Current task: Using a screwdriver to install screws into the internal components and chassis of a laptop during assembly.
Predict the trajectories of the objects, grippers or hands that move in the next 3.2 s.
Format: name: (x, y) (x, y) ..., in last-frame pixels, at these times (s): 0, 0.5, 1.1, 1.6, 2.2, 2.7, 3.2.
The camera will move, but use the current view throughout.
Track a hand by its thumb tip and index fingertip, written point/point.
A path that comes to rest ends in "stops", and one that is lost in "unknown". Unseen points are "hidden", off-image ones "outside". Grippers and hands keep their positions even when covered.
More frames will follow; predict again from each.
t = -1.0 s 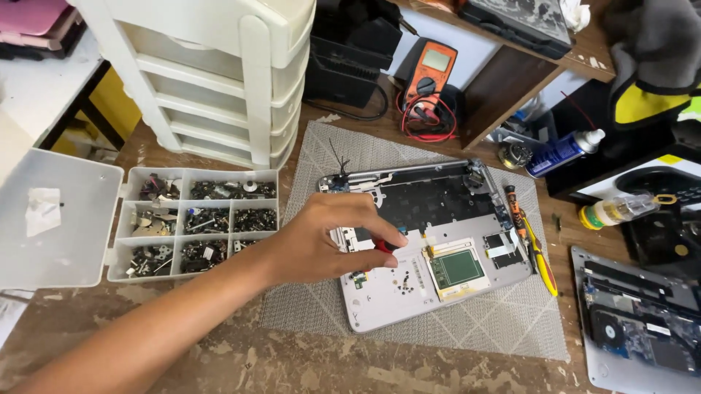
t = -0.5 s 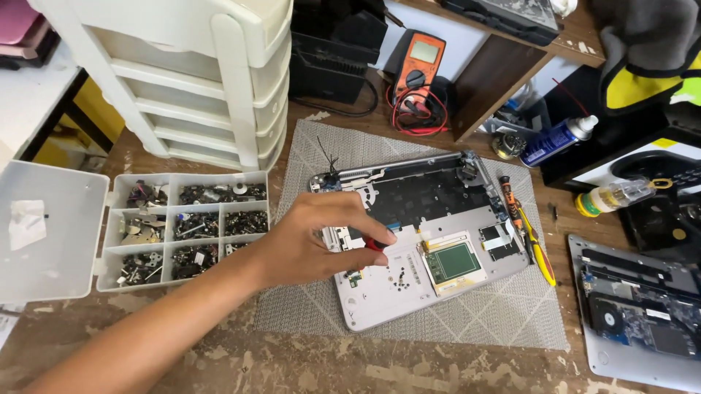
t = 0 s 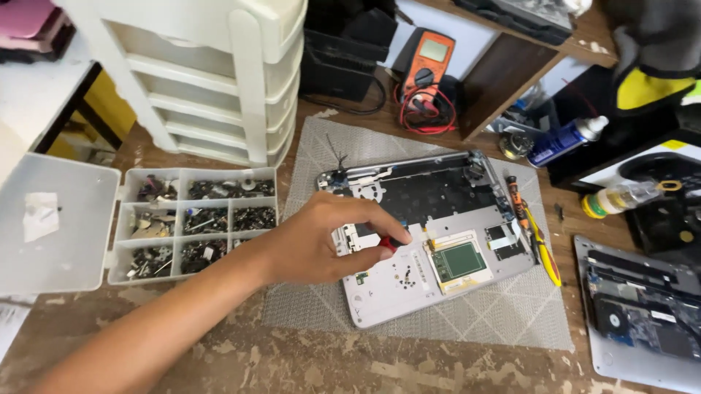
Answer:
red-handled screwdriver: (388, 243) (378, 260) (385, 262) (385, 258) (391, 268) (432, 229) (395, 198)
left hand: (391, 256)/(408, 244) (392, 256)/(403, 249) (395, 278)/(407, 262) (398, 281)/(404, 265) (405, 280)/(396, 270) (383, 247)/(405, 226) (362, 280)/(359, 276)
right hand: (493, 385)/(501, 373) (375, 272)/(370, 265) (376, 266)/(373, 257) (377, 269)/(377, 259) (365, 272)/(388, 275) (414, 233)/(425, 219) (411, 205)/(404, 188)

